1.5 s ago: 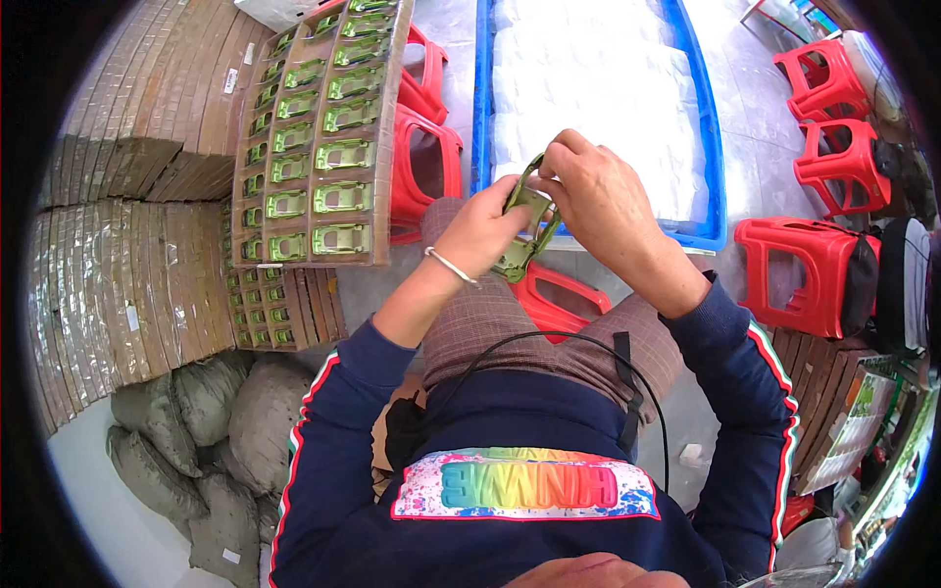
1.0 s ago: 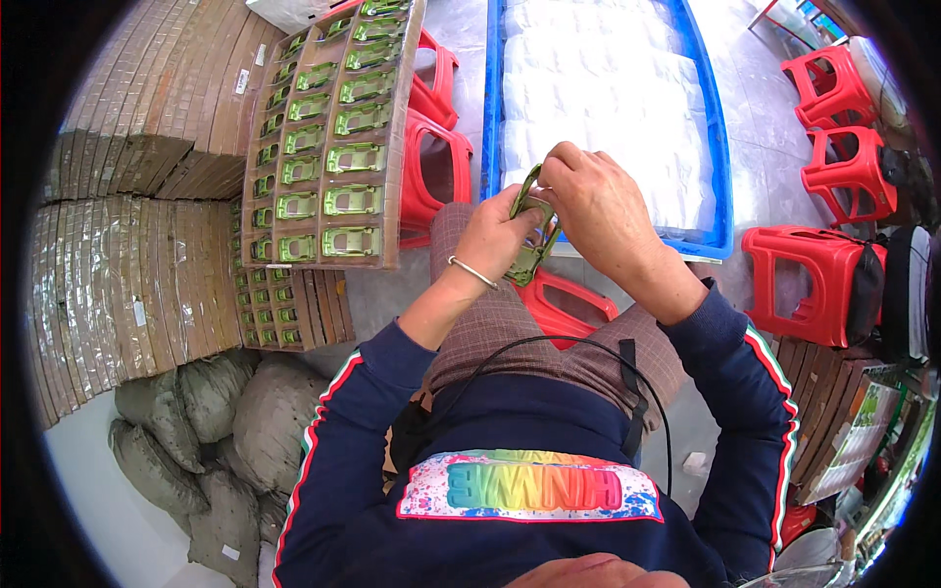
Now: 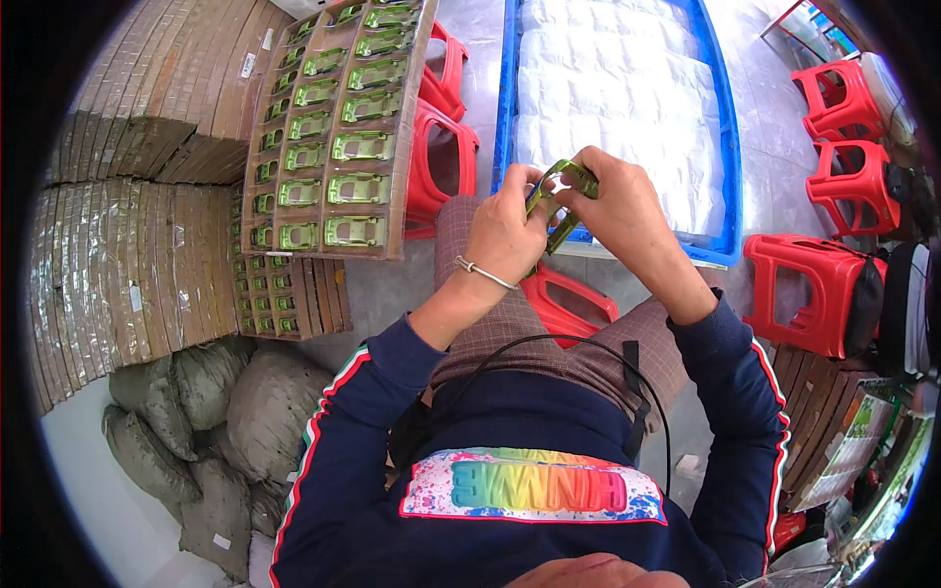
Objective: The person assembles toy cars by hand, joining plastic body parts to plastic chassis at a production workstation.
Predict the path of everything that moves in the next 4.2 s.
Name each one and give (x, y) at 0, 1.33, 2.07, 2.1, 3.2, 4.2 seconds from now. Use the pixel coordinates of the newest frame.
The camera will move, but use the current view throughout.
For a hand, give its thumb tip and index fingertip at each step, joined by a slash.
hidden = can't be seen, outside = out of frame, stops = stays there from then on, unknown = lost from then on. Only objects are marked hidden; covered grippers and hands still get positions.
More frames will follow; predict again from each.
green toy car body shell: (556, 206) (329, 122) (344, 37) (352, 32) (331, 39) (331, 39)
green toy car body shell: (346, 13) (346, 13) (346, 13) (346, 13) (324, 9) (463, 179)
left hand: (549, 199)/(541, 185) (334, 116)/(338, 111) (325, 51)/(316, 56) (334, 42)/(324, 48) (306, 28)/(302, 3) (434, 165)/(477, 160)
right hand: (569, 194)/(578, 181) (571, 74)/(568, 56) (553, 50)/(551, 28) (562, 52)/(561, 29) (541, 50)/(543, 27) (541, 161)/(524, 126)

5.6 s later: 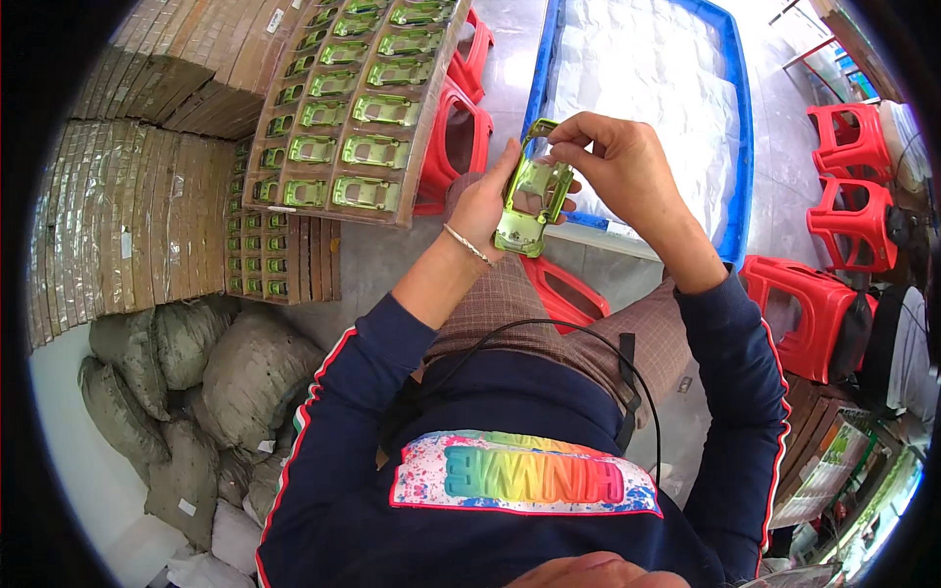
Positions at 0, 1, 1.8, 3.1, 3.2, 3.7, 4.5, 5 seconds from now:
green toy car body shell: (534, 188) (555, 216) (543, 217) (545, 210) (544, 209) (556, 207) (392, 70) outside
clear plastic car window piece: (538, 179) (557, 210) (546, 209) (546, 202) (545, 201) (557, 199) hidden hidden
left hand: (509, 137)/(564, 158) (540, 160)/(581, 194) (542, 200)/(545, 199) (541, 201)/(544, 199) (536, 204)/(543, 199) (540, 209)/(546, 205) (394, 81)/(405, 82) outside
right hand: (566, 149)/(561, 143) (574, 183)/(579, 175) (563, 184)/(570, 174) (559, 186)/(564, 170) (559, 182)/(564, 166) (576, 188)/(577, 175) (573, 167)/(574, 146) (582, 178)/(575, 166)

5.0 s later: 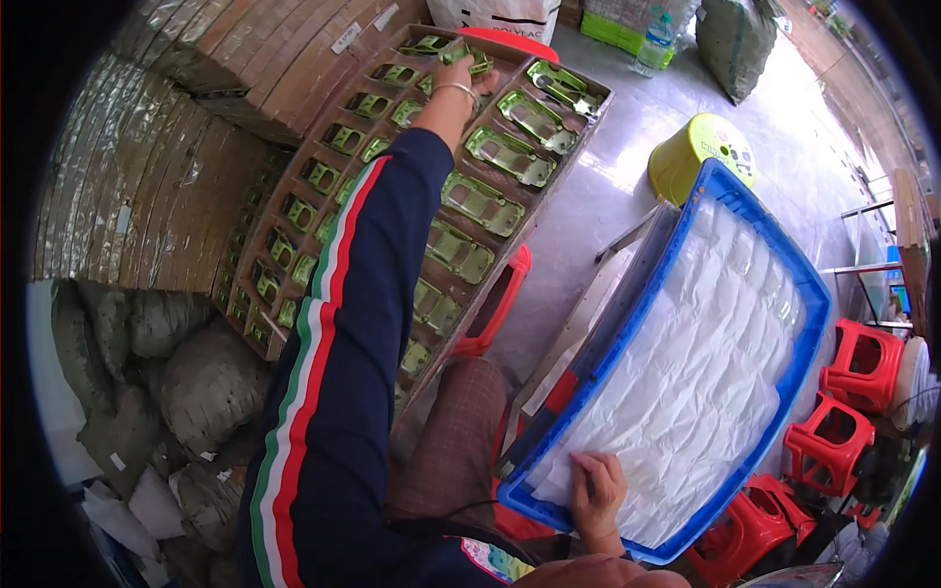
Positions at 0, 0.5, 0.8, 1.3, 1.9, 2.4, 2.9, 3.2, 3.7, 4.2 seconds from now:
green toy car body shell: (260, 332) (260, 332) (260, 332) (262, 300) (265, 271) (281, 249) (289, 222) (297, 225) (285, 207) (346, 349)
left hand: (468, 56)/(472, 60) (445, 95)/(450, 85) (280, 253)/(283, 240) (284, 268)/(275, 263) (282, 238)/(274, 249) (245, 248)/(257, 256) (269, 243)/(276, 246) (270, 223)/(264, 235) (285, 185)/(277, 178) (335, 310)/(353, 291)
right hand: (580, 465)/(580, 458) (581, 465)/(579, 457) (590, 453)/(587, 445) (616, 479)/(617, 470) (605, 515)/(604, 507) (655, 517)/(656, 508) (639, 496)/(637, 489) (632, 487)/(631, 479) (673, 445)/(672, 438) (683, 273)/(693, 256)

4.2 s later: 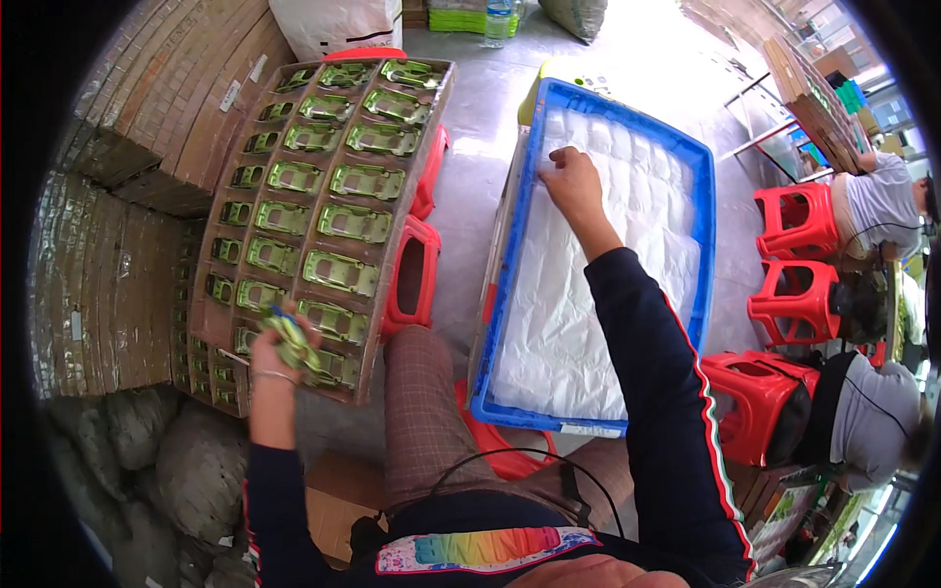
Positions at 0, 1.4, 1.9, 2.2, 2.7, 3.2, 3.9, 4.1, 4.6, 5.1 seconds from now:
green toy car body shell: (293, 340) (535, 414) (537, 433) (539, 444) (540, 437) (541, 446) (545, 451) stops
clear plastic car window piece: hidden (576, 408) (550, 447) (546, 445) (545, 437) (545, 444) (552, 448) (553, 449) (553, 456) (561, 456)
left hand: (276, 321)/(287, 301) (557, 412)/(560, 379) (529, 398)/(566, 403) (523, 403)/(563, 402) (523, 399)/(563, 391) (530, 400)/(567, 405) (550, 407)/(570, 406) (555, 412)/(573, 412) (547, 412)/(570, 411) (546, 401)/(574, 405)
right hand: (552, 174)/(556, 158) (581, 419)/(589, 378) (587, 432)/(587, 422) (574, 427)/(579, 419) (582, 419)/(583, 416) (574, 428)/(574, 424) (584, 428)/(585, 427) (588, 430)/(589, 428) (583, 440)/(584, 436) (596, 438)/(592, 431)

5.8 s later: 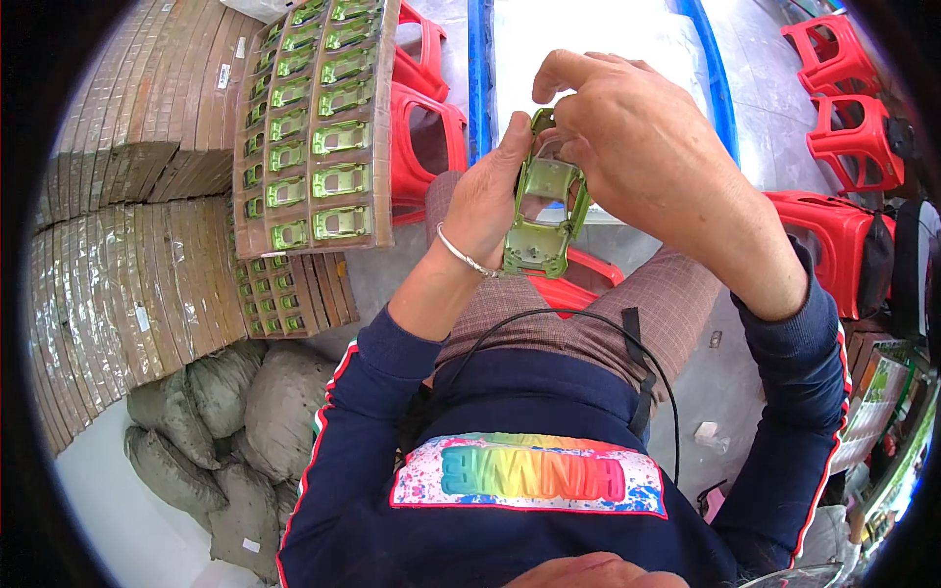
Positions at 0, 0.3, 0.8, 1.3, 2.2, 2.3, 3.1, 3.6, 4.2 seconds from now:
green toy car body shell: (545, 194) (556, 189) (558, 201) (553, 192) (548, 232) (544, 232) (521, 196) (430, 187) (400, 198)
clear plastic car window piece: (550, 178) (558, 172) (558, 185) (552, 178) (549, 220) (546, 220) (524, 185) (445, 173) (421, 184)
left hand: (508, 109)/(567, 131) (514, 104)/(573, 126) (520, 116)/(576, 138) (510, 113)/(572, 137) (552, 199)/(571, 178) (559, 214)/(571, 179) (529, 173)/(529, 144) (440, 148)/(447, 142) (413, 188)/(404, 159)
right hand: (575, 128)/(585, 132) (580, 122)/(587, 120) (583, 147)/(584, 141) (578, 141)/(588, 142) (562, 194)/(572, 178) (561, 195)/(571, 177) (540, 164)/(549, 134) (476, 227)/(483, 148) (442, 212)/(450, 160)

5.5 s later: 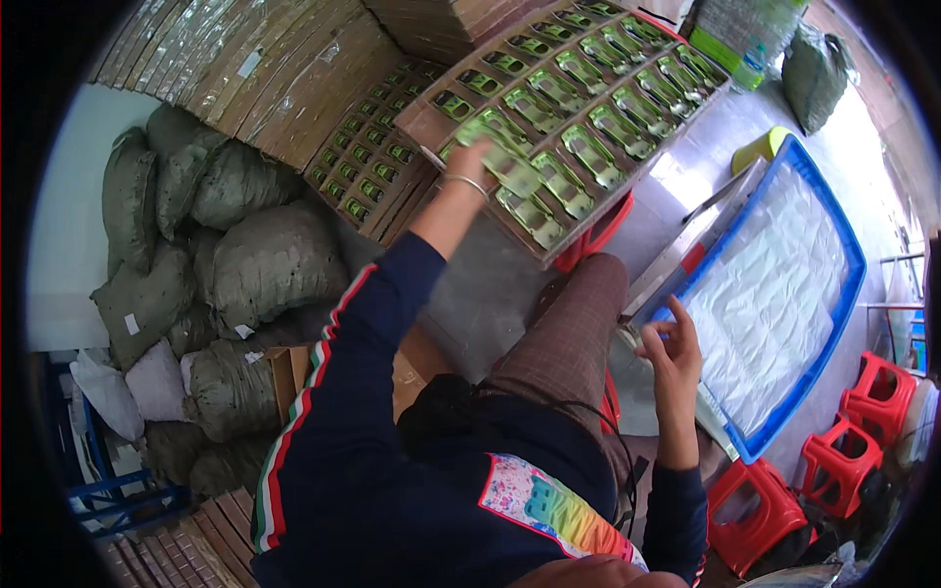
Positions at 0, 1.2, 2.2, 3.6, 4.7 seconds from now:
green toy car body shell: (498, 159) (429, 122) stops
green toy car body shell: (451, 104) (451, 105) (589, 140) (627, 234) (712, 344)
white paper liner sheet: (765, 316) (765, 316) (735, 312) (746, 314) (803, 351)
left hand: (491, 142)/(493, 133) (428, 109)/(454, 94) (533, 139)/(552, 139) (597, 189)/(626, 214) (720, 296)/(738, 331)
right hand: (647, 332)/(670, 300) (744, 365)/(743, 357) (835, 284)/(834, 289) (869, 304)/(868, 291) (754, 343)/(763, 324)

